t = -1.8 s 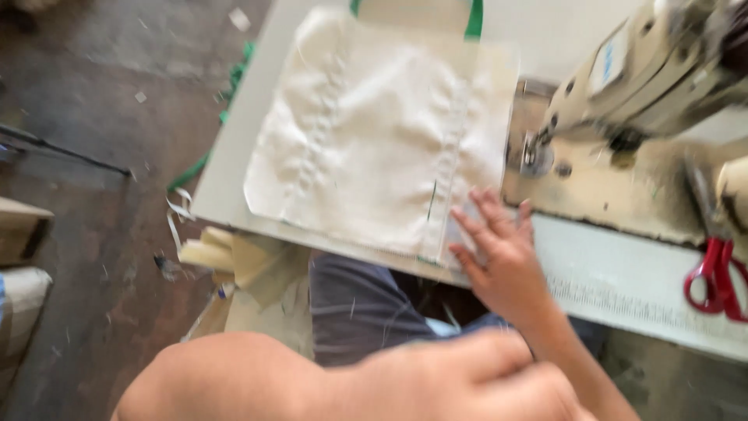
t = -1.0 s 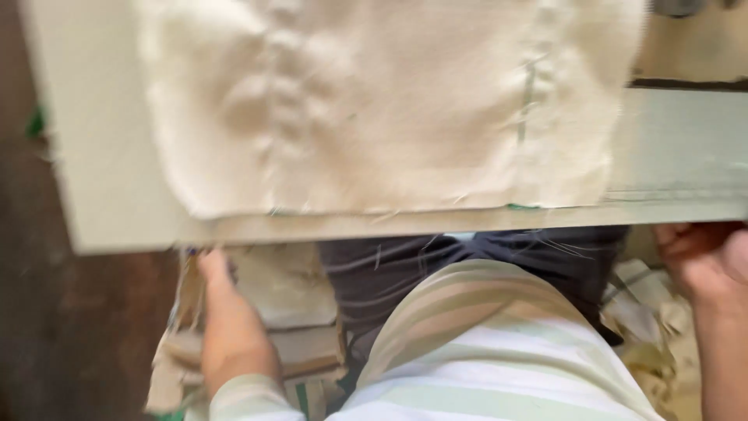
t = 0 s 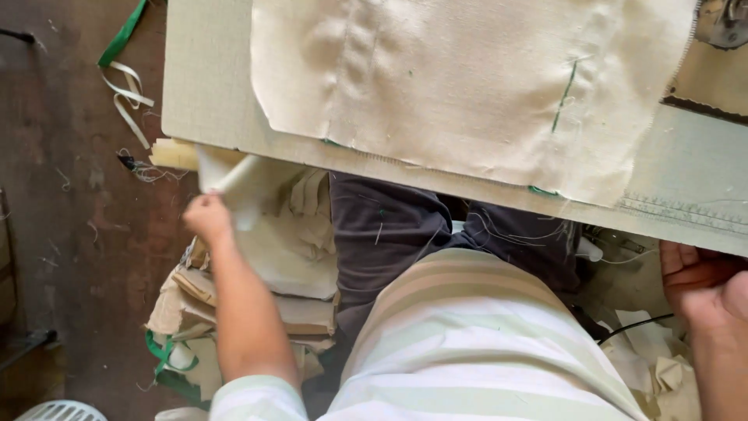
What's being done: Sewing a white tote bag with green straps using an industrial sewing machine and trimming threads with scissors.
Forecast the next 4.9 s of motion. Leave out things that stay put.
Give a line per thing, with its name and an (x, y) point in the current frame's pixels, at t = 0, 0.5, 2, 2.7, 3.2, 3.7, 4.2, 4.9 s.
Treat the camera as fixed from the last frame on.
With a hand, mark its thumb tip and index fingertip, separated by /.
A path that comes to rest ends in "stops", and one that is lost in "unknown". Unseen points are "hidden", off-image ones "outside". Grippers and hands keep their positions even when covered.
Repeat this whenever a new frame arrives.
pale yellow fabric panel: (240, 181) outside outside outside outside outside outside outside
left hand: (210, 192)/(215, 194) outside (228, 30)/outside (295, 12)/outside outside outside outside outside
right hand: (741, 229)/(723, 208) outside/(671, 243) (657, 45)/(643, 45) (642, 124)/(674, 34) (652, 101)/(709, 3) (684, 106)/(717, 33) (665, 109)/(692, 50) (680, 111)/(703, 64)

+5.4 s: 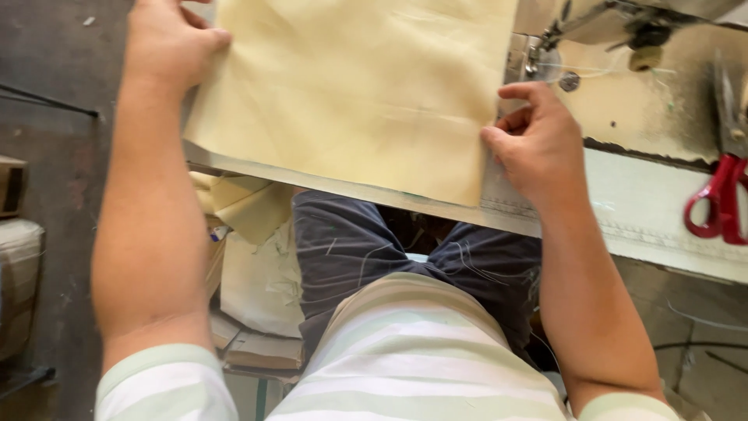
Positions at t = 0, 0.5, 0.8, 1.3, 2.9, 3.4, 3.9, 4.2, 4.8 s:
pale yellow fabric panel: (356, 76) (348, 73) (366, 61) (355, 28) (384, 102) stops
white hemmed fabric strip: hidden hidden hidden hidden (307, 245) (308, 232) (224, 261) (371, 286) (528, 296)
left hand: (221, 38)/(210, 37) (223, 34)/(208, 5) (357, 33)/outside (491, 54)/(511, 18) (300, 232)/(299, 230) (311, 216)/(315, 207) (203, 267)/(220, 272) (353, 259)/(408, 246) (485, 273)/(495, 264)
right hand: (486, 132)/(497, 96) (484, 130)/(495, 93) (505, 162)/(497, 135) (496, 183)/(476, 167) (642, 252)/(629, 233) (664, 233)/(662, 230) (491, 287)/(476, 269) (387, 344)/(392, 224) (572, 296)/(568, 280)

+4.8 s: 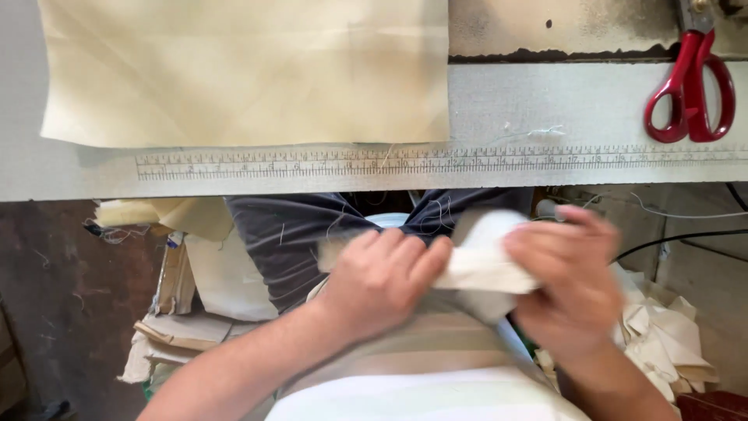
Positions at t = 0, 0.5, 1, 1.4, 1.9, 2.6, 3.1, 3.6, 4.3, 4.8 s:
white hemmed fabric strip: (479, 267) (571, 243) (550, 254) (450, 231) (402, 243) (265, 56) (242, 53) (261, 51) (253, 45) (235, 51)
left hand: (427, 253)/(438, 239) (484, 294)/(484, 230) (491, 227)/(510, 194) (333, 188)/(354, 171) (300, 228)/(310, 209) outside outside outside outside outside
right hand: (524, 263)/(517, 247) (611, 253)/(619, 241) (574, 235)/(578, 233) (604, 211)/(602, 222) (522, 212)/(524, 207) (451, 95)/(462, 40) (419, 115)/(414, 105) (461, 109)/(454, 119) (457, 120)/(457, 125) (451, 128)/(450, 132)

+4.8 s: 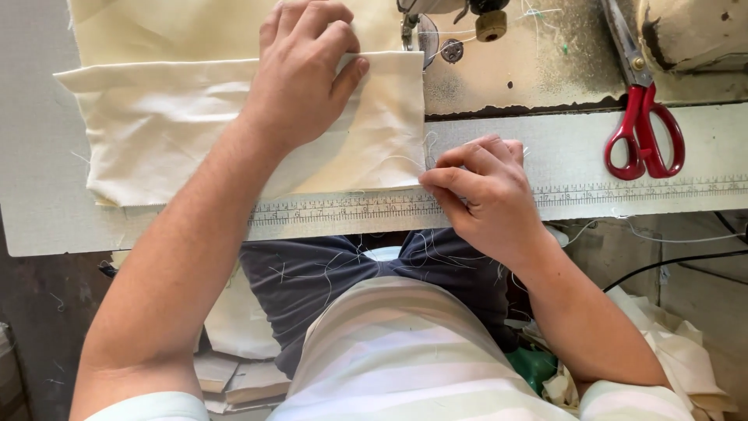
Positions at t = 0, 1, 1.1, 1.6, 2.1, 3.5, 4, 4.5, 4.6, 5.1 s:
pale yellow fabric panel: (228, 33) (228, 33) (228, 33) (228, 33) outside outside outside outside outside outside
white hemmed fabric strip: (240, 129) (244, 130) (243, 128) (249, 131) (243, 130) (233, 118) (229, 110) (230, 108) (229, 107) (231, 69)
left hand: (362, 61)/(349, 54) (360, 62)/(350, 53) (361, 63)/(349, 53) (384, 84)/(400, 73) (409, 123)/(409, 66) (406, 139)/(398, 73) (409, 151)/(396, 68) (410, 151)/(398, 67) (405, 149)/(398, 67) (407, 125)/(399, 23)
right hand: (425, 178)/(423, 182) (419, 162)/(415, 162) (412, 164)/(410, 168) (415, 165)/(414, 168) (413, 170)/(410, 149) (407, 163)/(404, 117) (425, 169)/(417, 151) (416, 184)/(410, 167) (415, 185)/(408, 167) (418, 159)/(411, 131)

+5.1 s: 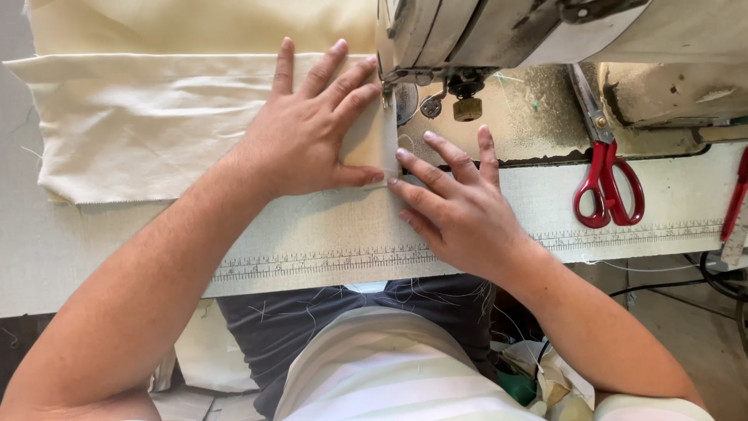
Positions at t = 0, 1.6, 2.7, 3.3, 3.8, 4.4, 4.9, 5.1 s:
pale yellow fabric panel: (205, 28) outside outside outside (28, 76) (4, 28) (7, 26) (12, 21)
white hemmed fabric strip: (210, 126) (189, 23) (176, 27) (75, 26) (80, 215) (90, 185) (77, 185) (75, 174)
red-handled scissors: (603, 147) (603, 147) (603, 147) (603, 147) (603, 147) (602, 141) (374, 250) (336, 183)
left hand: (388, 179)/(379, 80) (383, 61)/outside (368, 34)/outside outside (272, 139)/(222, 48) (225, 60)/outside (222, 51)/outside (222, 50)/outside

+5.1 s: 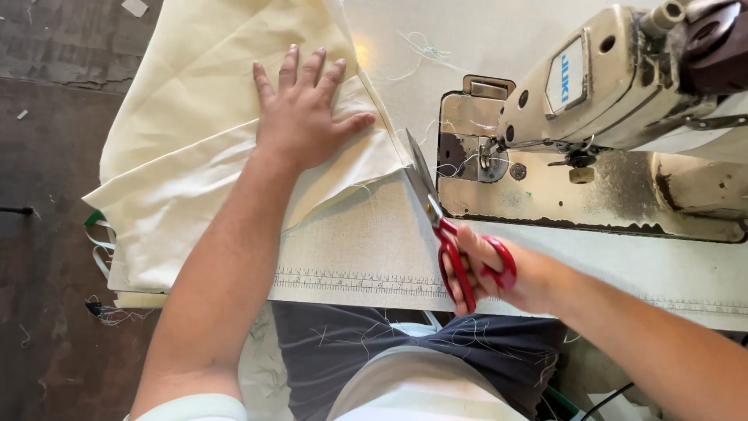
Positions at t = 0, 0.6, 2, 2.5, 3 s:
white tote bag panel with green straps: hidden hidden hidden outside (313, 393)
pale yellow fabric panel: (222, 72) (220, 78) hidden outside (333, 324)
white hemmed fabric strip: (234, 187) (229, 186) hidden hidden (401, 222)
red-handled scissors: (442, 225) (406, 144) (666, 218) stops
right hand: (470, 234)/(452, 281) (411, 141)/(420, 195) (543, 334)/(535, 255) (500, 383)/(482, 349) (520, 200)/(537, 206)

